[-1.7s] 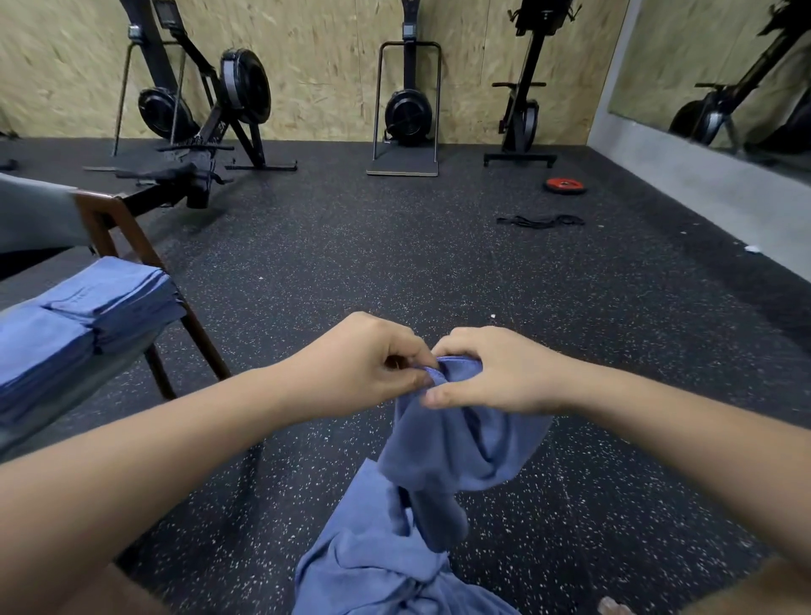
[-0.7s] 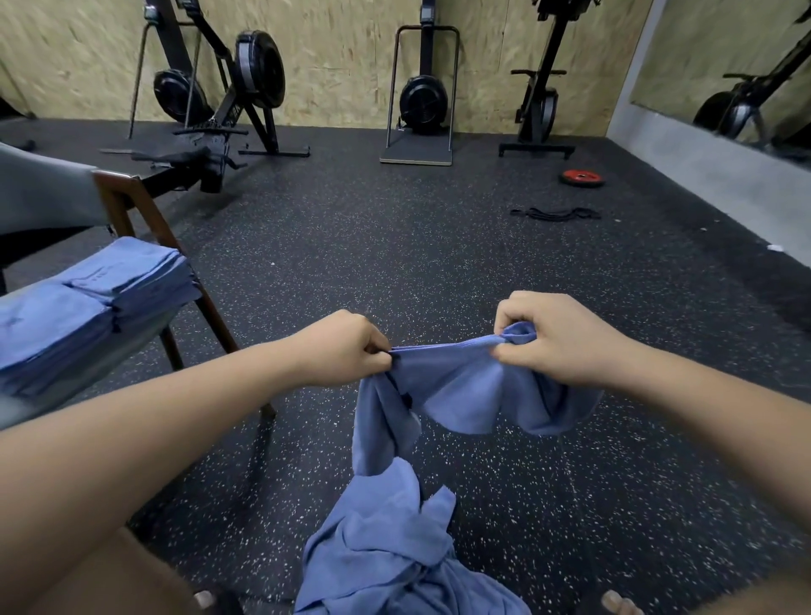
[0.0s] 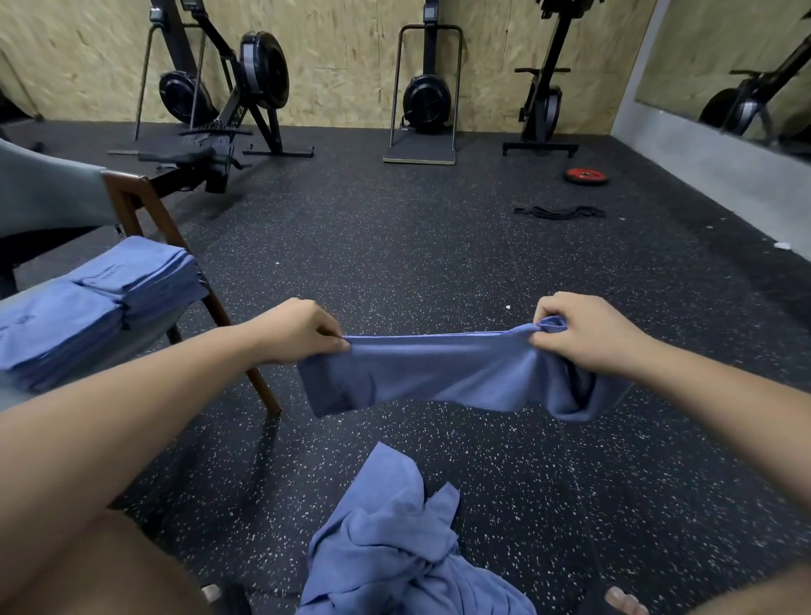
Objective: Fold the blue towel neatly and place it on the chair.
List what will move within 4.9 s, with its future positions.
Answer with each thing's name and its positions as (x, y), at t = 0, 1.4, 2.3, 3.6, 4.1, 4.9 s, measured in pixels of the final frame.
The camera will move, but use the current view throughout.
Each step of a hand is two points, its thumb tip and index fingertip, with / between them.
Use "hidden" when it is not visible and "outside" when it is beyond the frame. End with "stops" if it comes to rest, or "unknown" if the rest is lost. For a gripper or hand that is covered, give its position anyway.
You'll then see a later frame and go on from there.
blue towel with printed logo: (463, 369) (467, 361) (444, 421) (444, 436) (446, 417) (446, 410)
left hand: (345, 346)/(332, 355) (344, 328)/(331, 329) (343, 347)/(326, 351) (408, 340)/(392, 346) (448, 342)/(429, 346) (437, 336)/(455, 320)
right hand: (536, 342)/(543, 340) (545, 338)/(556, 341) (571, 377)/(571, 364) (476, 372)/(490, 365) (448, 367)/(456, 357) (459, 336)/(455, 334)

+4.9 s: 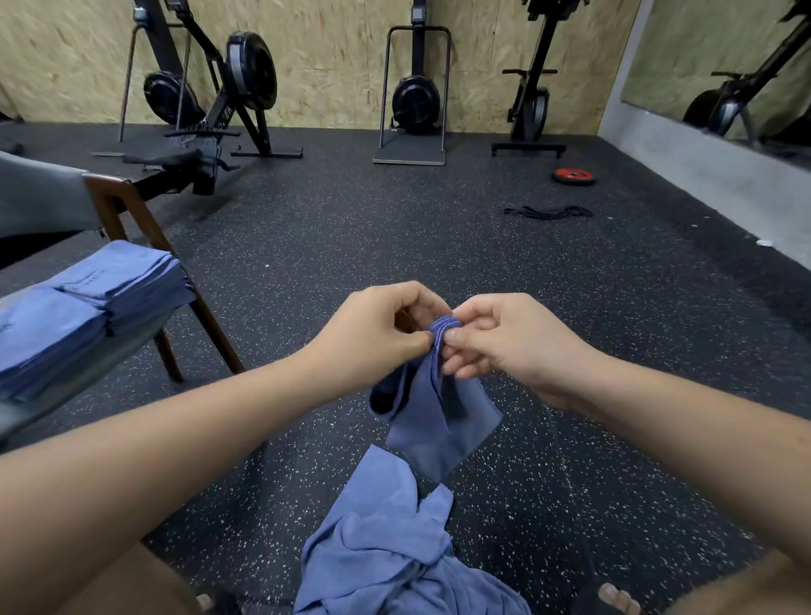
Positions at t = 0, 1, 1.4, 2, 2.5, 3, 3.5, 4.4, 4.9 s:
blue towel with printed logo: (437, 412) (446, 390) (438, 369) (392, 425) (456, 412) (489, 323) (480, 310) (432, 287) (444, 359)
left hand: (427, 338)/(445, 321) (409, 331)/(399, 340) (394, 324)/(376, 325) (423, 356)/(421, 346) (440, 374)/(417, 341) (392, 369)/(384, 337) (364, 318)/(367, 299) (317, 229)/(312, 234) (410, 282)/(391, 292)
right hand: (449, 338)/(445, 335) (471, 307)/(475, 312) (482, 304)/(484, 310) (431, 379)/(437, 358) (439, 339)/(445, 342) (534, 235)/(532, 237) (563, 236)/(561, 241) (547, 240)/(547, 251) (479, 285)/(492, 292)

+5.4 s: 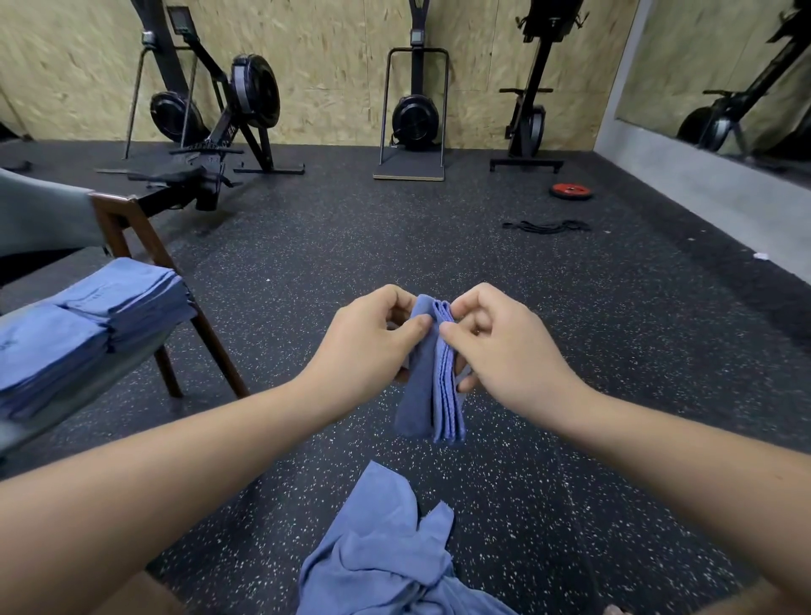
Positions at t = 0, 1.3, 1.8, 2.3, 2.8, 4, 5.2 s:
blue towel with printed logo: (431, 374) (430, 377) (392, 409) (284, 341) (138, 277) (111, 272) (111, 272)
left hand: (422, 315)/(421, 320) (389, 363)/(401, 322) (386, 361)/(400, 342) (227, 345)/(245, 322) (120, 254)/(107, 265) (222, 305)/(229, 300) (392, 548)/(392, 550)
right hand: (446, 325)/(455, 322) (455, 345)/(452, 327) (408, 379)/(414, 337) (310, 302)/(314, 301) (136, 261)/(153, 238) (239, 296)/(241, 278) (426, 577)/(429, 571)

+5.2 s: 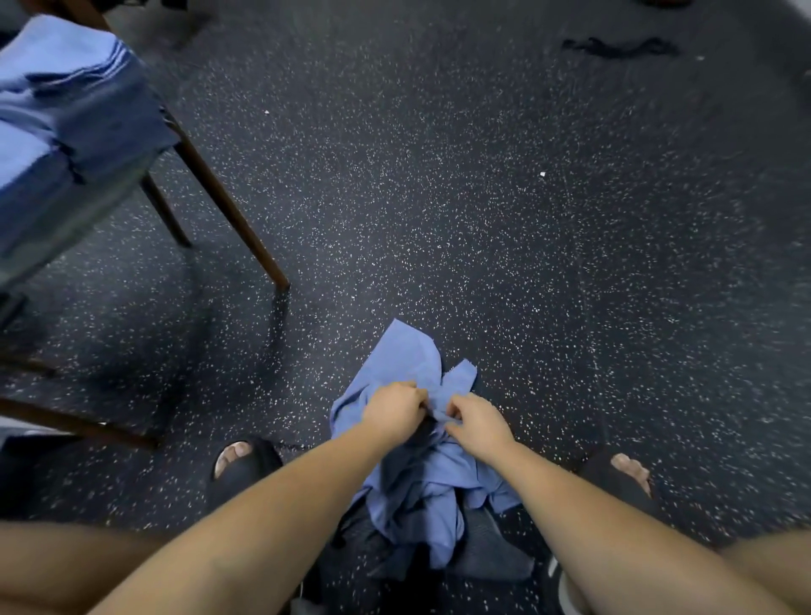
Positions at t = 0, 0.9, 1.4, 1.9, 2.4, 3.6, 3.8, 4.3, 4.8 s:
blue towel: (428, 444) (462, 271) (566, 295) (525, 258) (512, 227) (519, 279) (512, 258) (502, 236) (453, 293)
left hand: (419, 400)/(418, 401) (437, 189)/(434, 192) (552, 144)/(538, 149) (449, 154)/(461, 153) (358, 134)/(356, 135) (453, 218)/(455, 218) (406, 213)/(407, 209) (354, 160)/(345, 167) (461, 175)/(443, 181)
right hand: (450, 425)/(453, 420) (471, 185)/(466, 192) (567, 52)/(556, 73) (604, 75)/(603, 87) (642, 83)/(640, 97) (599, 95)/(592, 101) (617, 87)/(610, 93) (643, 122)/(634, 131) (540, 242)/(529, 218)

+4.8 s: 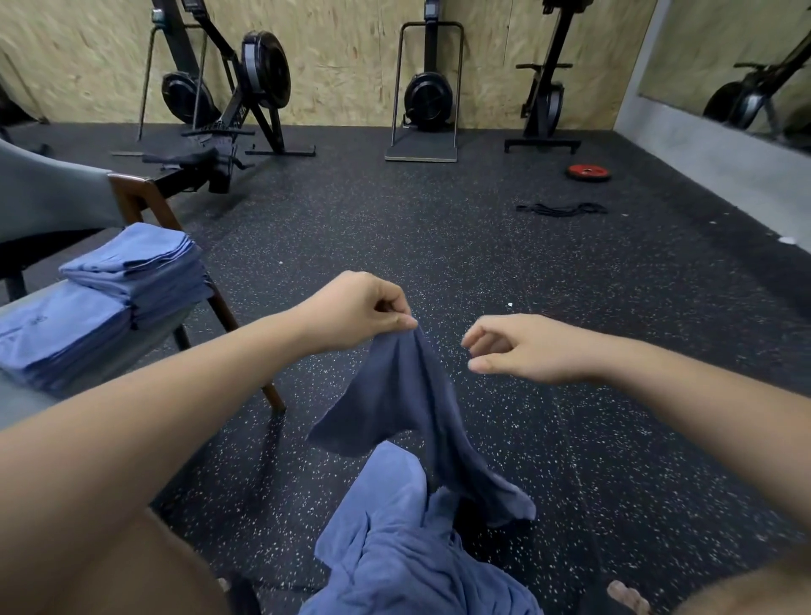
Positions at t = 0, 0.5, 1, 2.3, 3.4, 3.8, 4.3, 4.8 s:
blue towel: (412, 406) (447, 419) (463, 388) (457, 375) (461, 372) (455, 393) (456, 392) (441, 400)
left hand: (412, 321)/(401, 325) (464, 327)/(439, 316) (437, 359)/(407, 351) (406, 258)/(403, 271) (392, 254)/(387, 267) (450, 278)/(450, 288) (452, 280)/(432, 279) (444, 284)/(441, 284)
right hand: (470, 365)/(464, 348) (440, 331)/(473, 343) (483, 267)/(485, 284) (513, 245)/(509, 267) (517, 249)/(520, 263) (471, 276)/(472, 293) (456, 278)/(475, 288) (490, 301)/(449, 287)

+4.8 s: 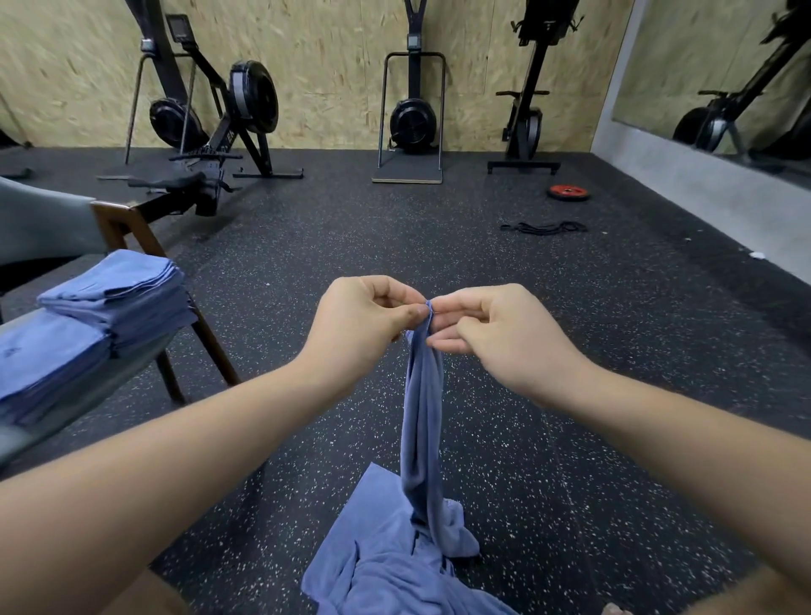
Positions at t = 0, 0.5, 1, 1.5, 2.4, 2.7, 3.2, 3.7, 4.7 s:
blue towel: (424, 425) (422, 427) (426, 410) (450, 375) (457, 406) (466, 401) (469, 370) (445, 367) (485, 372)
left hand: (425, 309)/(422, 309) (419, 310)/(421, 312) (404, 295)/(406, 297) (386, 268)/(376, 258) (440, 322)/(431, 317) (458, 345)/(454, 339) (428, 367)/(419, 366) (424, 330)/(423, 333) (455, 378)/(445, 382)
right hand: (471, 324)/(430, 312) (460, 322)/(433, 293) (460, 342)/(466, 339) (489, 264)/(483, 261) (453, 295)/(462, 301) (457, 287)/(462, 294) (508, 231)/(511, 241) (465, 298)/(474, 288) (470, 319)/(479, 324)

